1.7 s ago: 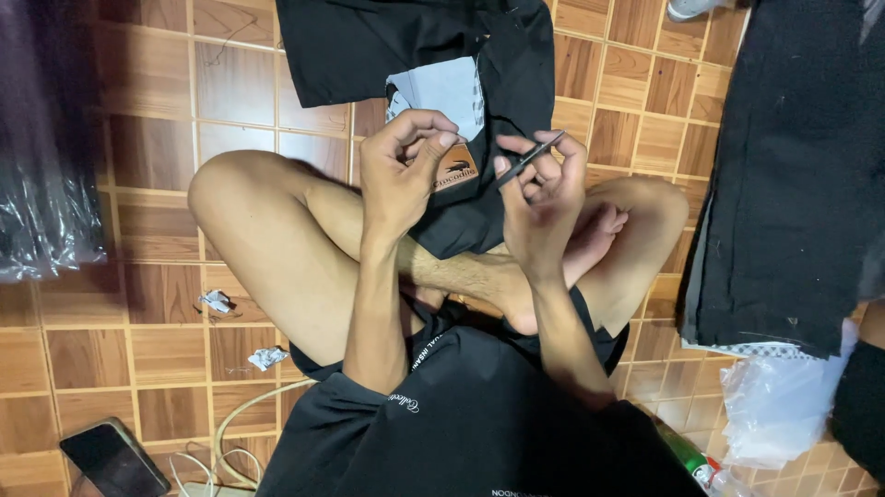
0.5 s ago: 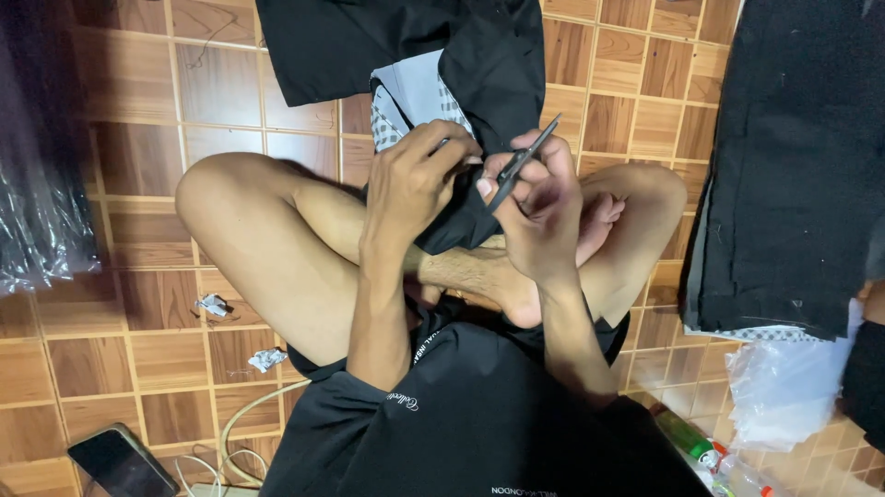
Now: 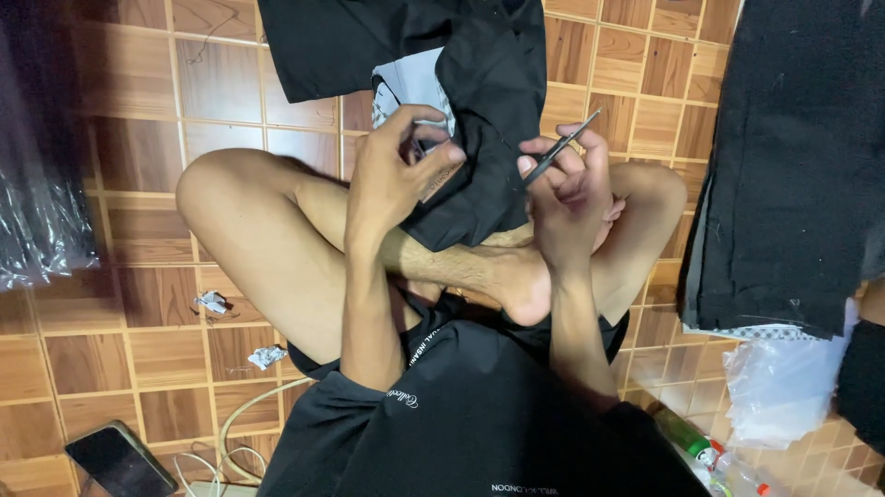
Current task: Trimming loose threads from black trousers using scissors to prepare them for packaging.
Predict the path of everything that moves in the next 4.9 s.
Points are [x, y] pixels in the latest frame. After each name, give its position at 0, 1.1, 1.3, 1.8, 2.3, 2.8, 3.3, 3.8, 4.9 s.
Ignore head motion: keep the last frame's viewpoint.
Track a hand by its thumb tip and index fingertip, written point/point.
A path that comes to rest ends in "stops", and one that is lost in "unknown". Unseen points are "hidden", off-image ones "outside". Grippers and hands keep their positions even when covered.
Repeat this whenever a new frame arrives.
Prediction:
black-handled scissors: [557, 150] [505, 152] [518, 157] [526, 164] [482, 174] [479, 167] [452, 183] [452, 178] [447, 152]
left hand: [458, 152]/[441, 121] [474, 176]/[474, 151] [478, 169]/[481, 152] [463, 133]/[468, 138] [449, 120]/[445, 126] [457, 125]/[450, 129] [454, 129]/[447, 135] [456, 130]/[446, 135] [428, 121]/[424, 126]
right hand: [527, 162]/[563, 134] [477, 165]/[514, 134] [486, 168]/[517, 130] [508, 185]/[499, 154] [484, 205]/[519, 171] [481, 193]/[504, 170] [449, 206]/[469, 182] [452, 203]/[475, 182] [448, 185]/[476, 159]

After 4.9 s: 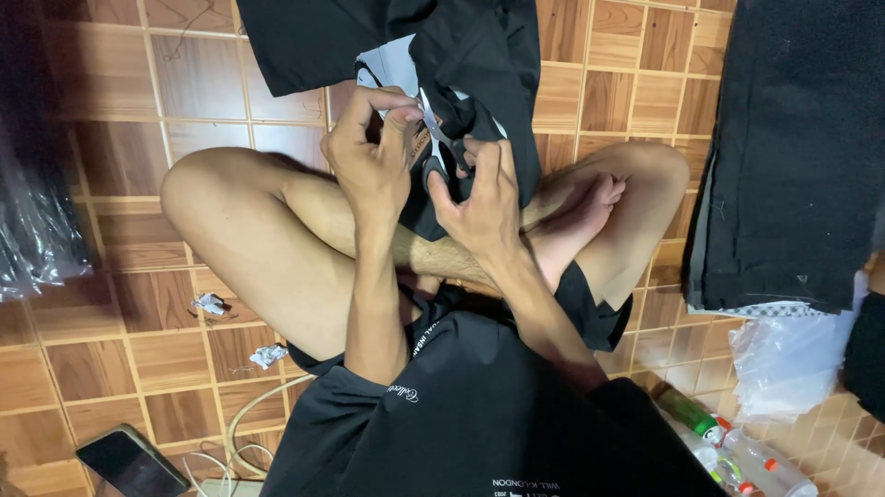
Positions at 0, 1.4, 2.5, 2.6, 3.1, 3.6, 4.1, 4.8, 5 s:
black-handled scissors: [437, 139] [537, 89] [501, 110] [503, 110] [496, 116] [512, 91] [469, 164] [466, 154] [493, 151]
left hand: [413, 109]/[409, 115] [453, 149]/[443, 112] [451, 116]/[451, 108] [444, 112]/[446, 104] [453, 136]/[453, 129] [438, 122]/[441, 123] [421, 112]/[424, 108] [418, 116]/[426, 107] [398, 96]/[402, 96]
right hand: [439, 175]/[467, 146] [504, 122]/[540, 81] [487, 141]/[497, 95] [487, 141]/[498, 96] [486, 145]/[493, 97] [483, 127]/[498, 82] [461, 200]/[494, 165] [465, 191]/[486, 166] [475, 180]/[505, 158]

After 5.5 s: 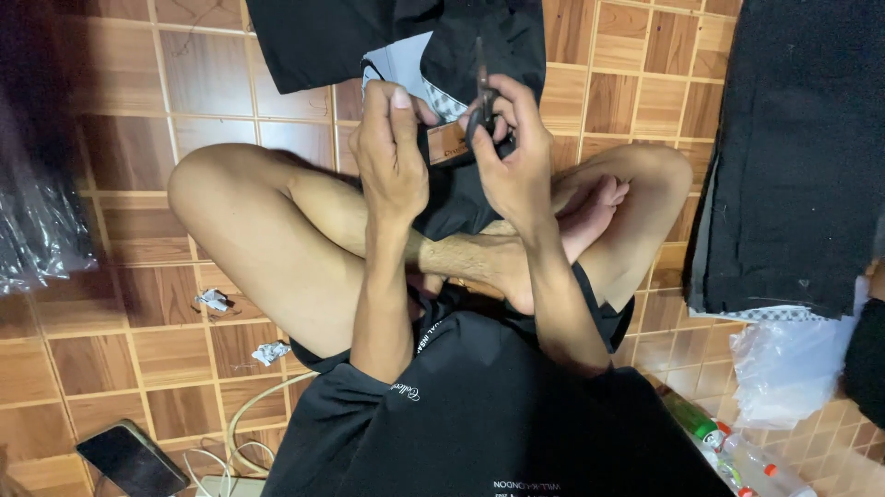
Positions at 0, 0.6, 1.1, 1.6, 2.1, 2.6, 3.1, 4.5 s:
black-handled scissors: [483, 99] [508, 85] [518, 99] [484, 167] [472, 161] [464, 167] [472, 165] [478, 153]
left hand: [398, 96]/[412, 110] [456, 119]/[453, 115] [439, 114]/[437, 108] [432, 115]/[434, 118] [429, 114]/[434, 120] [424, 111]/[429, 116] [418, 104]/[423, 104] [423, 103]/[427, 103]
right hand: [469, 128]/[482, 80] [481, 117]/[504, 72] [493, 116]/[523, 66] [485, 198]/[507, 167] [474, 194]/[491, 161] [471, 198]/[477, 169] [474, 202]/[495, 166] [488, 180]/[489, 144]

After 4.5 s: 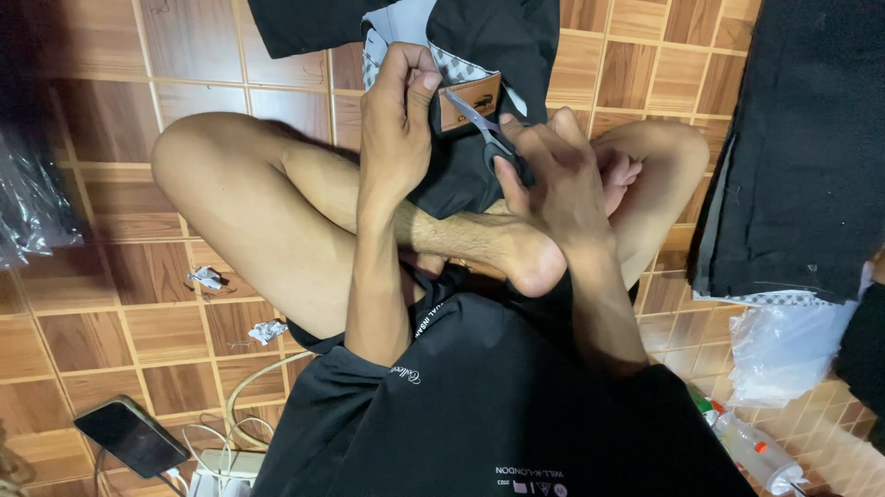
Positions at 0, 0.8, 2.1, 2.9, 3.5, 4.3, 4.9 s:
black-handled scissors: [488, 131] [493, 154] [492, 140] [503, 122] [491, 116] [508, 121] [514, 122]
black trousers with brown leather patch: [463, 58] [465, 63] [465, 17] outside outside outside [447, 3]
left hand: [431, 76]/[435, 75] [429, 74]/[432, 74] [460, 105]/[444, 57] [449, 72]/[455, 41] [442, 56]/[452, 36] [459, 81]/[466, 84] [463, 92]/[466, 94]
right hand: [497, 160]/[500, 121] [502, 178]/[505, 143] [493, 168]/[494, 133] [502, 158]/[511, 118] [493, 161]/[504, 116] [517, 159]/[526, 112] [537, 167]/[533, 115]

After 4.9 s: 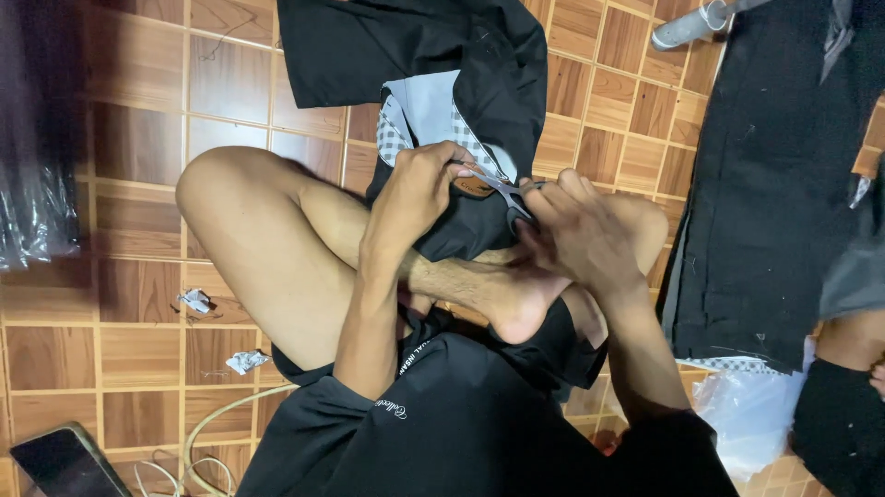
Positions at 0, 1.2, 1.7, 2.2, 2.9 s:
left hand: [467, 166]/[470, 168] [468, 163]/[474, 158] [474, 186]/[481, 159] [474, 179]/[478, 163] [473, 178]/[476, 162]
right hand: [524, 232]/[523, 189] [522, 237]/[527, 211] [521, 236]/[524, 202] [516, 238]/[517, 202] [514, 245]/[515, 206]

